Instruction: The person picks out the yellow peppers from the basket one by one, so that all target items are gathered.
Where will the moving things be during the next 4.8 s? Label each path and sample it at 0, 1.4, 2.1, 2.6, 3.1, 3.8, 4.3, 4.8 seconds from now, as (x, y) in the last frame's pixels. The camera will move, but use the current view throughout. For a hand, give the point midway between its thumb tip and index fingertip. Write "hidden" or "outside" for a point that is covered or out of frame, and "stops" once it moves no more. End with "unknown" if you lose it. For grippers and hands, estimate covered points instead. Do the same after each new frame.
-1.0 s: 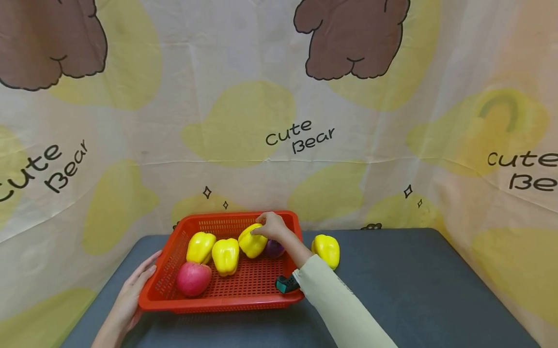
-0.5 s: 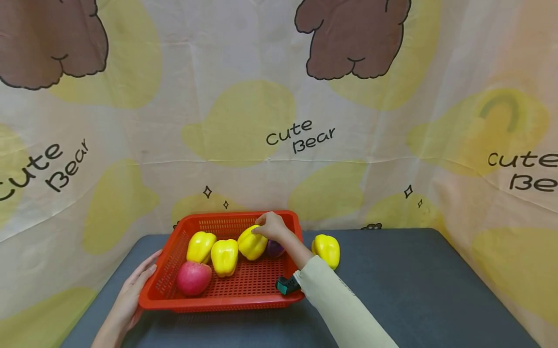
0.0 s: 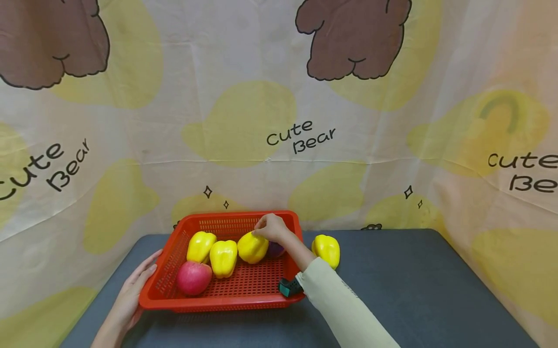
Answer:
yellow bell pepper: (253, 247) (254, 257) (252, 259) (251, 259) (251, 257) (253, 254) stops
right hand: (251, 233) (248, 250) (245, 253) (243, 254) (243, 250) (246, 247) (247, 243) (249, 242)

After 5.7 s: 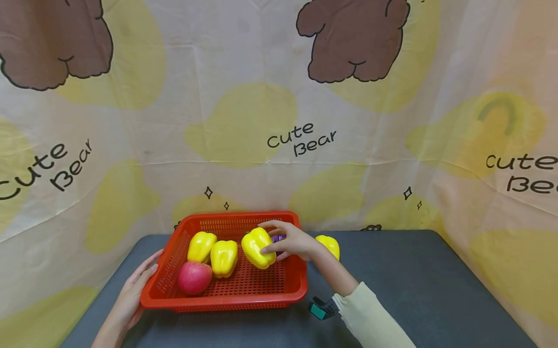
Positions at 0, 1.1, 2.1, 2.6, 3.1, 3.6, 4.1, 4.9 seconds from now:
yellow bell pepper: (259, 248) (268, 249) (278, 248) (285, 248) (291, 249) (295, 248) (301, 244) (310, 241)
right hand: (256, 239) (267, 241) (279, 239) (287, 239) (293, 241) (298, 239) (306, 236) (315, 233)

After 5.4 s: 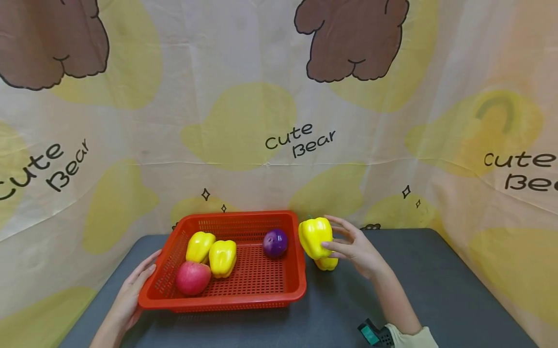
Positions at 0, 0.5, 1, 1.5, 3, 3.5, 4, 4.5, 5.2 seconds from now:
yellow bell pepper: (316, 238) (328, 233) (336, 232) (343, 232) (358, 239) (359, 245) (359, 251) stops
right hand: (321, 230) (334, 226) (343, 225) (349, 224) (363, 233) (363, 239) (363, 244) stops

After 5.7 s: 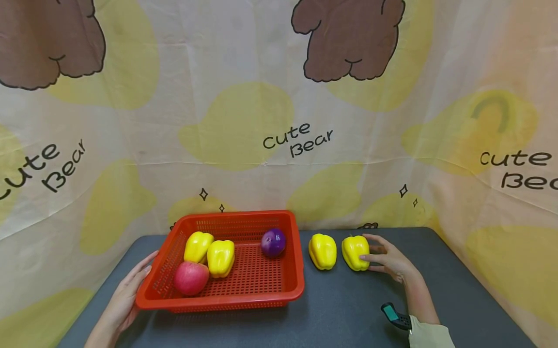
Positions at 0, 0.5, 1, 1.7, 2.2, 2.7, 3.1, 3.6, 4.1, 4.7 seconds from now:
right hand: (359, 247) (364, 247) (370, 244) (371, 237) (370, 235) (364, 230) (358, 228) (351, 225) (339, 224) (320, 229)

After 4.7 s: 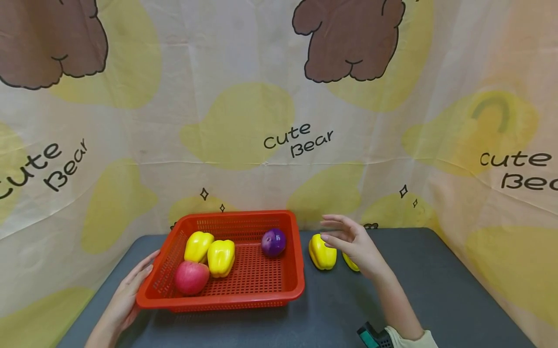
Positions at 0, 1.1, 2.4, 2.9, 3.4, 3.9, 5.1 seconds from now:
right hand: (320, 229) (290, 243) (260, 237) (250, 235) (242, 234) (234, 234) (228, 236)

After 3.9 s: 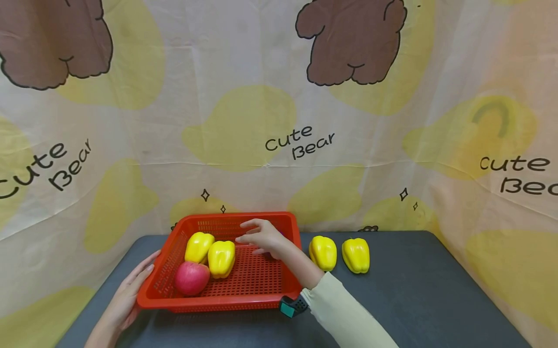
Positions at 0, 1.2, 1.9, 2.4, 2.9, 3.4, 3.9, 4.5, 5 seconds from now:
right hand: (235, 234) (229, 237) (224, 235) (219, 238) (217, 245) (218, 248) (218, 252) (218, 249) (218, 244)

